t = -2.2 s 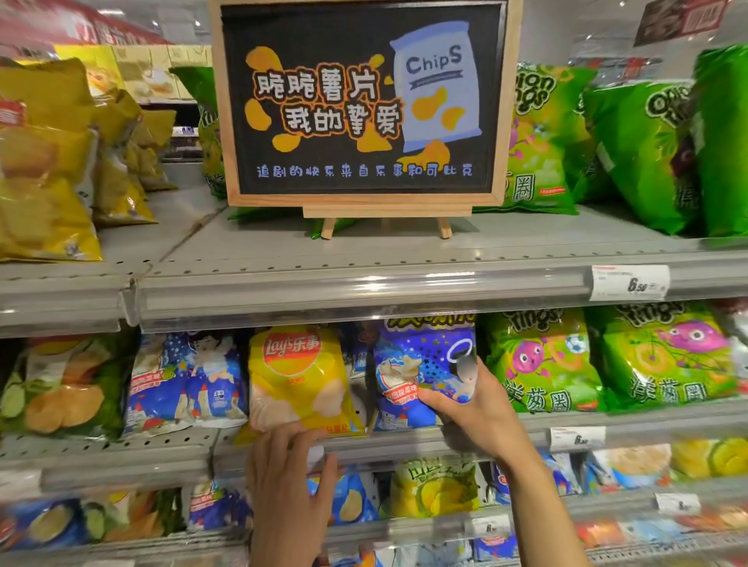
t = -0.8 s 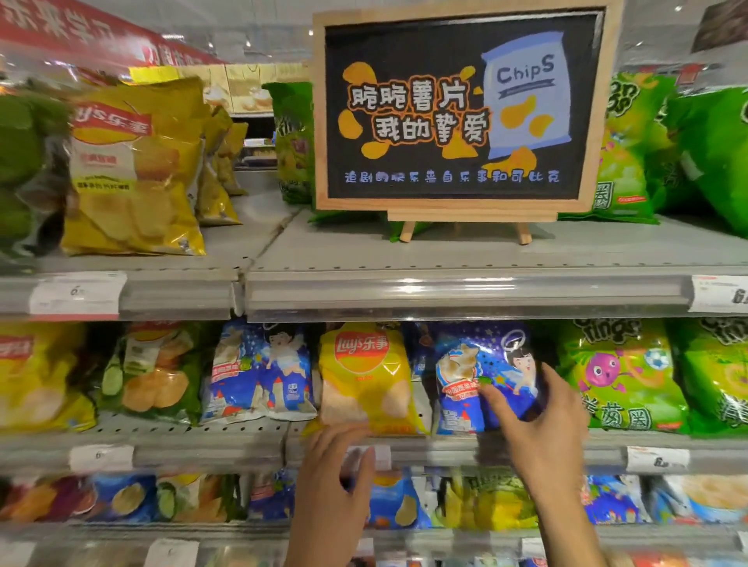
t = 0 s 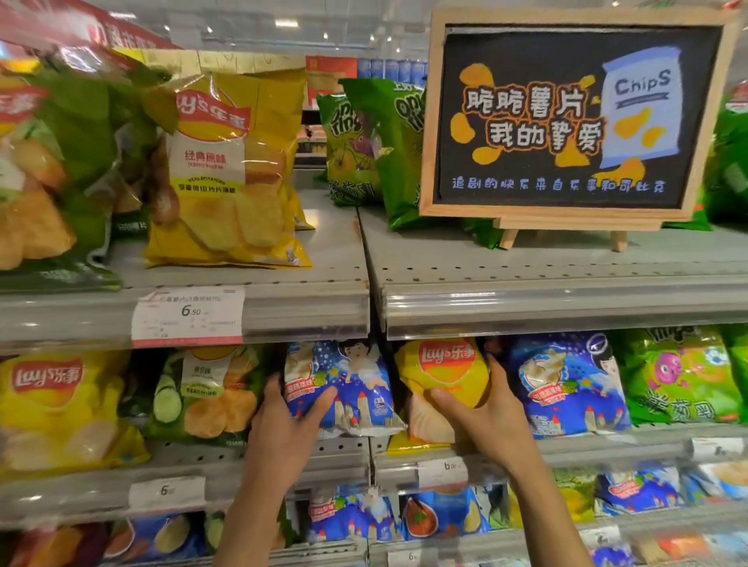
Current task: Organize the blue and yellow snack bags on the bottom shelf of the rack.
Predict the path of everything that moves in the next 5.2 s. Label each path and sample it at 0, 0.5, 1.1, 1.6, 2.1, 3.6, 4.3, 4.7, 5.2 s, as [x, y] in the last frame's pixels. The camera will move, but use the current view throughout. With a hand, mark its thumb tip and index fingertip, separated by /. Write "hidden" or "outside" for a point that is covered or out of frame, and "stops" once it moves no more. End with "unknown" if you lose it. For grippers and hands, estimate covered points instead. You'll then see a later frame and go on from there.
blue starry snack bag: [339, 388] [338, 388] [410, 384] [430, 380] [477, 387] stops
yellow Lay's chip bag: [442, 392] [430, 395] [557, 413] [562, 436] [389, 432] [282, 399] [228, 396] stops
left hand: [334, 390]/[298, 379] [334, 399]/[317, 388] [411, 404]/[377, 377] [465, 425]/[417, 382] [285, 469]/[274, 462] [149, 495]/[156, 466] outside [65, 418]/[59, 388] [48, 413]/[49, 384]
right hand: [435, 395]/[473, 355] [421, 396]/[445, 369] [537, 421]/[572, 399] [548, 455]/[570, 412] [373, 444]/[408, 395] [311, 430]/[363, 406] [198, 422]/[244, 399] [188, 382]/[269, 363] [185, 379]/[251, 359]

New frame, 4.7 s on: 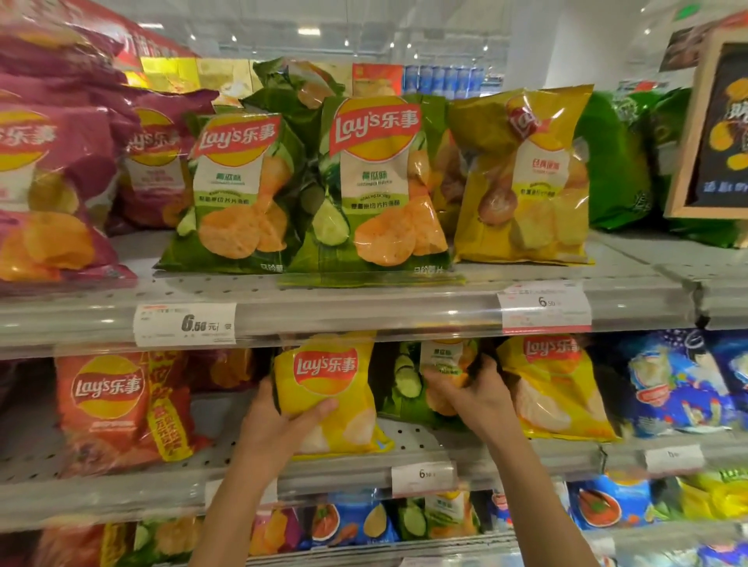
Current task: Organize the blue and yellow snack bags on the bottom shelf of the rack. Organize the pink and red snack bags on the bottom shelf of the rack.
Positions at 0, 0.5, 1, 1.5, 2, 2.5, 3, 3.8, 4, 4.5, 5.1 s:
yellow Lay's chip bag: [330, 394] [322, 394] [391, 389] [452, 387] [441, 379] stops
green cucumber Lay's chip bag: [435, 380] [427, 379] [534, 389] [610, 407] [530, 415] [332, 407] [312, 394] [335, 390] stops
red Lay's chip bag: [123, 409] [123, 409] [123, 409] [123, 409] [123, 409] [123, 409] [123, 409] [123, 409] [123, 409] [134, 405] [156, 403]
left hand: [336, 404]/[300, 378] [328, 399]/[298, 374] [399, 391]/[369, 371] [460, 392]/[445, 388] [418, 407]/[393, 398] [257, 509]/[247, 476] [257, 515]/[241, 474] [93, 513]/[99, 483] outside outside outside
right hand: [424, 373]/[469, 356] [413, 370]/[450, 353] [515, 393]/[553, 377] [586, 426]/[621, 413] [517, 451]/[539, 408] [309, 427]/[353, 389] [296, 410]/[339, 375] [297, 426]/[343, 414] [231, 442]/[265, 426] [40, 445]/[168, 384] [57, 430]/[178, 376]

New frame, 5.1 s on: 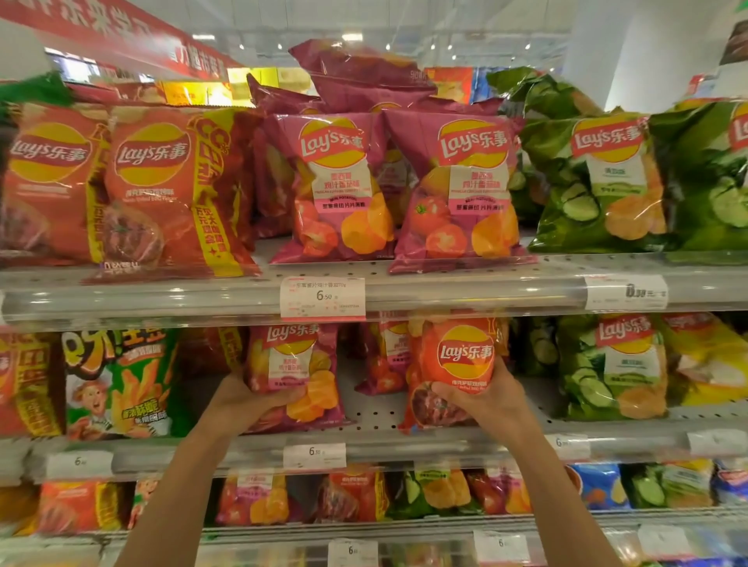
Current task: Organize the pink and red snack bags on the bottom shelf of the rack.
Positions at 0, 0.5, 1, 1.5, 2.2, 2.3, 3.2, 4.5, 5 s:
red Lay's chip bag: [456, 372] [476, 368] [585, 395] [556, 414] [352, 403] [343, 391] [330, 375] [355, 376] [355, 376]
pink Lay's chip bag: [294, 376] [325, 372] [434, 367] [451, 368] [486, 371] stops
red Lay's chip bag: [26, 386] [26, 386] [26, 386] [26, 386] [26, 386] [26, 386] [26, 386] [26, 386] outside
left hand: [304, 397]/[283, 366] [342, 404]/[300, 359] [453, 402]/[403, 357] [467, 391]/[435, 360] [241, 461]/[241, 446] [245, 470]/[241, 446] [261, 476]/[243, 443] outside [0, 398]/outside
right hand: [433, 387]/[469, 349] [460, 376]/[498, 349] [563, 417]/[604, 386] [554, 450]/[581, 401] [296, 437]/[354, 404] [282, 414]/[344, 385] [278, 385]/[351, 362] [90, 409]/[177, 380] [58, 404]/[151, 358]

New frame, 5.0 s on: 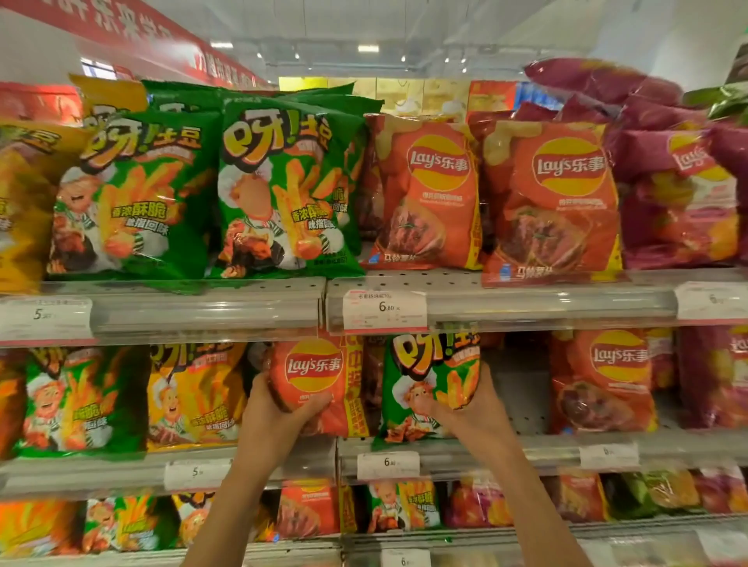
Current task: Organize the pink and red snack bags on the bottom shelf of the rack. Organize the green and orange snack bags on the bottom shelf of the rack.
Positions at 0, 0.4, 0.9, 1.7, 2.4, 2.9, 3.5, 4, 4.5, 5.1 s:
red Lay's chip bag: [318, 383] [322, 380] [423, 377] [408, 387] stops
green potato stick bag: [432, 386] [445, 381] [556, 397] [480, 439] [298, 394] [306, 389] [297, 389] [280, 390] [242, 396] [242, 396]
green potato stick bag: [79, 397] [79, 397] [79, 397] [79, 397] [79, 397] [79, 397] [79, 397] [79, 397] [79, 397] [95, 398]
left hand: [329, 398]/[285, 370] [332, 391]/[296, 363] [434, 392]/[384, 352] [370, 453]/[347, 424] [238, 511]/[222, 462] [241, 502]/[221, 459] [241, 503]/[223, 458] [239, 504]/[227, 454] [106, 476]/[111, 446] [44, 424]/[34, 385]
right hand: [413, 404]/[449, 359] [434, 387]/[460, 357] [536, 404]/[573, 385] [451, 483]/[501, 428] [278, 405]/[345, 372] [300, 393]/[344, 358] [281, 396]/[327, 360] [267, 400]/[327, 364] [289, 420]/[335, 406] [143, 403]/[228, 365]

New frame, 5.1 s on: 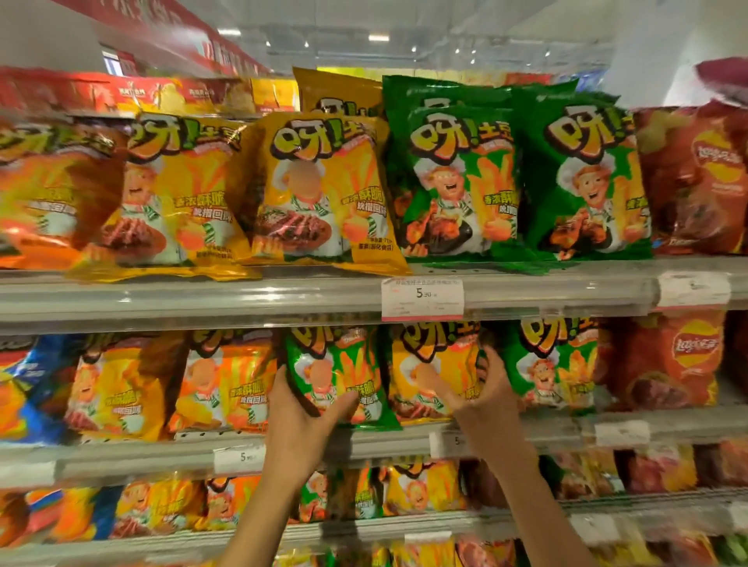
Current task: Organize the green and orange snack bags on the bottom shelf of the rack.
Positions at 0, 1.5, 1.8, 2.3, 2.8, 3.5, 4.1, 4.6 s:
green potato stick bag: [339, 376] [391, 371] [429, 368] [414, 368] [462, 370] stops
yellow potato stick bag: [436, 372] [516, 415] [560, 409] [525, 414] [364, 421] [331, 377] [322, 377] [329, 375]
left hand: [355, 397]/[301, 364] [419, 392]/[366, 351] [451, 388]/[402, 356] [445, 408]/[408, 377] [233, 466]/[220, 442] [228, 483]/[212, 444] [222, 475]/[216, 439] [92, 422]/[80, 396]
right hand: [428, 378]/[474, 344] [509, 447]/[529, 409] [552, 443]/[571, 406] [522, 459]/[539, 411] [344, 453]/[379, 415] [312, 392]/[329, 376] [301, 402]/[342, 391] [234, 402]/[271, 374]

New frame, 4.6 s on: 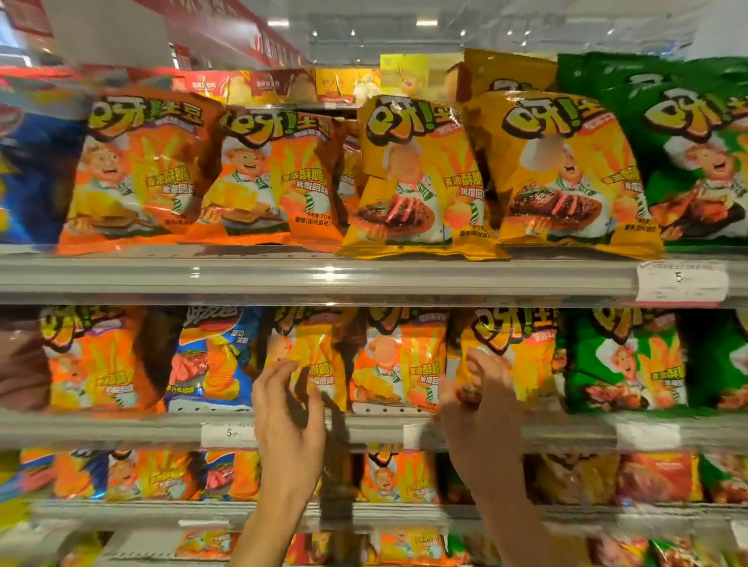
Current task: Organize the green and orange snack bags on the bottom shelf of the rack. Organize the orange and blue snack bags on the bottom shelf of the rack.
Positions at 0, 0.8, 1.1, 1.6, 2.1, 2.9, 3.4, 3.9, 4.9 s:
orange potato stick bag: [400, 359] [393, 356] [387, 358] [422, 376] [526, 385] [363, 387] [294, 357] stops
yellow potato stick bag: [306, 357] [305, 359] [291, 360] [301, 357] [392, 360] [404, 360] [411, 360] stops
left hand: [312, 389]/[300, 365] [301, 365]/[295, 357] [284, 367]/[275, 360] [296, 362]/[280, 349] [394, 373]/[373, 349] [261, 417]/[265, 405] [215, 467]/[219, 423] [231, 461]/[231, 410] [119, 421]/[123, 399]
right hand: [442, 379]/[469, 355] [372, 358]/[409, 350] [368, 350]/[397, 344] [413, 384]/[428, 353] [506, 416]/[536, 396] [334, 424]/[380, 385] [262, 360]/[313, 343] [279, 370]/[309, 365] [247, 376]/[281, 362]

